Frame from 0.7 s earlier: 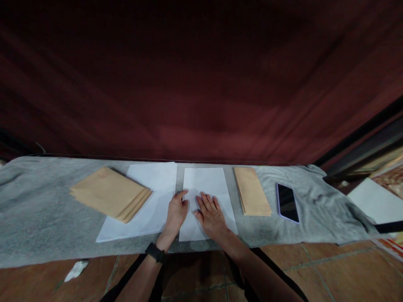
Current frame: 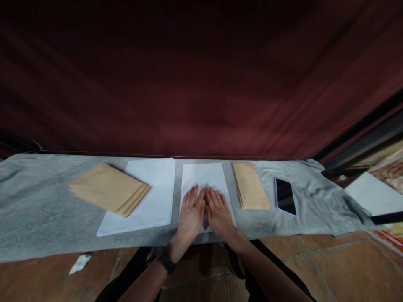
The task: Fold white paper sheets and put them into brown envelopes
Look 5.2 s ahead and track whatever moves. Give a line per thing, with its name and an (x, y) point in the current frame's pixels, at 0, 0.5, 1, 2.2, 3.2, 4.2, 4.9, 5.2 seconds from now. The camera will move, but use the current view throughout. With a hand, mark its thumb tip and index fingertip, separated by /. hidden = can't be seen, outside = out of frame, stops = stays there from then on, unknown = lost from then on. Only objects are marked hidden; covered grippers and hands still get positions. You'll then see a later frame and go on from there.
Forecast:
white paper sheet: (205, 196) (204, 196) (205, 195) (202, 195) (204, 194) (205, 200) (204, 192) (203, 188)
left hand: (201, 204)/(203, 191) (202, 210)/(194, 194) (203, 204)/(205, 189) (194, 176)/(191, 168) (186, 234)/(203, 219) (185, 212)/(187, 212) (184, 192)/(180, 200) (184, 187)/(181, 195)
right hand: (208, 208)/(206, 192) (214, 209)/(217, 194) (206, 197)/(205, 186) (214, 179)/(220, 171) (220, 233)/(213, 208) (226, 211)/(225, 214) (225, 193)/(225, 199) (224, 191)/(224, 193)

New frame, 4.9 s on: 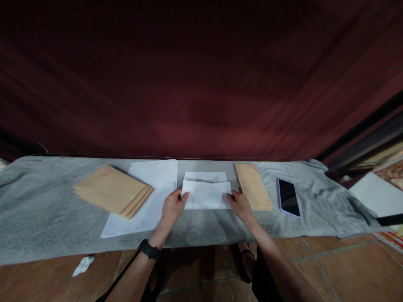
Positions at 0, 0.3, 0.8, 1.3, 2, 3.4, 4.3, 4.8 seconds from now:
left hand: (188, 193)/(183, 202) (187, 188)/(184, 197) (187, 184)/(185, 187) (187, 181)/(184, 182) (188, 181)/(184, 182) (203, 185)/(203, 176) (193, 187)/(187, 177) (203, 186)/(203, 176)
right hand: (228, 195)/(228, 201) (227, 192)/(227, 195) (225, 186)/(228, 188) (225, 183)/(229, 184) (210, 187)/(212, 177) (206, 186)/(205, 177) (221, 186)/(226, 177) (205, 182)/(205, 175)

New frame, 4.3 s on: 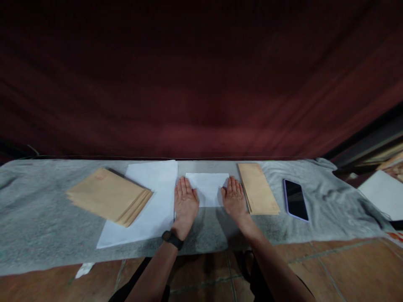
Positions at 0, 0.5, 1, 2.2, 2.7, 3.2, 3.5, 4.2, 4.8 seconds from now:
left hand: (194, 191)/(187, 180) (205, 189)/(205, 178) (198, 190)/(192, 179) (199, 206)/(192, 193) (195, 211)/(204, 204) (196, 213)/(203, 209) (200, 218)/(204, 217) (205, 190)/(200, 180) (188, 198)/(187, 186)
right hand: (224, 189)/(229, 179) (207, 185)/(207, 177) (216, 187)/(220, 176) (224, 200)/(228, 187) (221, 205)/(222, 192) (223, 201)/(221, 193) (216, 198)/(214, 189) (213, 194)/(214, 183) (221, 196)/(227, 183)

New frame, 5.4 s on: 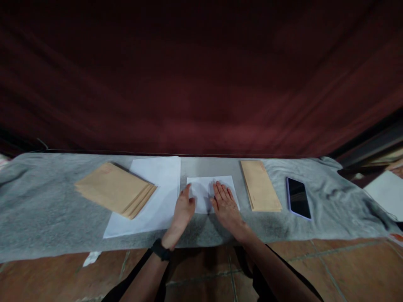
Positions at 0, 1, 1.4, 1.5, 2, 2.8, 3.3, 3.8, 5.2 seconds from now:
white paper sheet: (211, 194) (211, 194) (211, 196) (214, 195) (218, 183) (213, 200) stops
left hand: (191, 198)/(190, 185) (199, 194)/(192, 183) (193, 194)/(191, 180) (195, 192)/(191, 177) (203, 189)/(199, 178) (193, 199)/(189, 179) (222, 206)/(217, 188) (211, 201)/(202, 186) (217, 219)/(213, 199)
right hand: (213, 200)/(213, 186) (225, 193)/(227, 181) (213, 210)/(216, 192) (205, 220)/(207, 198) (234, 186)/(224, 178) (211, 204)/(209, 191) (212, 206)/(209, 191) (221, 199)/(223, 185) (227, 208)/(229, 192)

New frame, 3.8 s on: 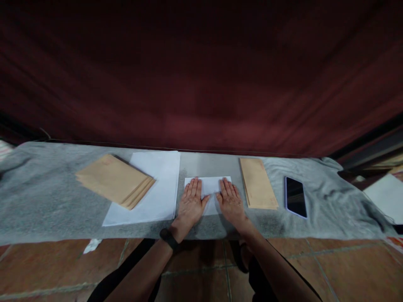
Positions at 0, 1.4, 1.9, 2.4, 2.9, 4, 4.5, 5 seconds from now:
left hand: (208, 196)/(200, 182) (214, 213)/(210, 195) (207, 197)/(209, 183) (202, 193)/(202, 181) (198, 195)/(196, 182) (208, 213)/(210, 198) (209, 206)/(210, 190) (210, 201)/(209, 188)
right hand: (219, 195)/(221, 182) (224, 204)/(226, 188) (213, 195)/(212, 182) (211, 192)/(213, 181) (221, 193)/(225, 180) (232, 195)/(234, 188) (233, 191)/(231, 192) (231, 192)/(229, 195)

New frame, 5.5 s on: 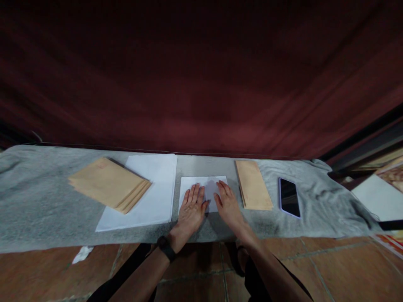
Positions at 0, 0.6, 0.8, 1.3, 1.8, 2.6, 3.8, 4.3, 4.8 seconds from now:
white paper sheet: (205, 194) (205, 194) (205, 194) (205, 194) (205, 194) (210, 169) (204, 201) (204, 201) (204, 194)
left hand: (205, 203)/(204, 188) (199, 193)/(203, 180) (200, 193)/(198, 180) (195, 195)/(189, 183) (210, 209)/(206, 192) (175, 178)/(174, 170) (214, 200)/(218, 189) (203, 212)/(208, 197) (197, 205)/(198, 205)
right hand: (217, 195)/(215, 183) (204, 194)/(205, 183) (211, 192)/(212, 180) (220, 194)/(224, 182) (228, 193)/(229, 188) (223, 192)/(215, 190) (213, 226)/(202, 218) (221, 221)/(210, 216) (222, 202)/(219, 202)

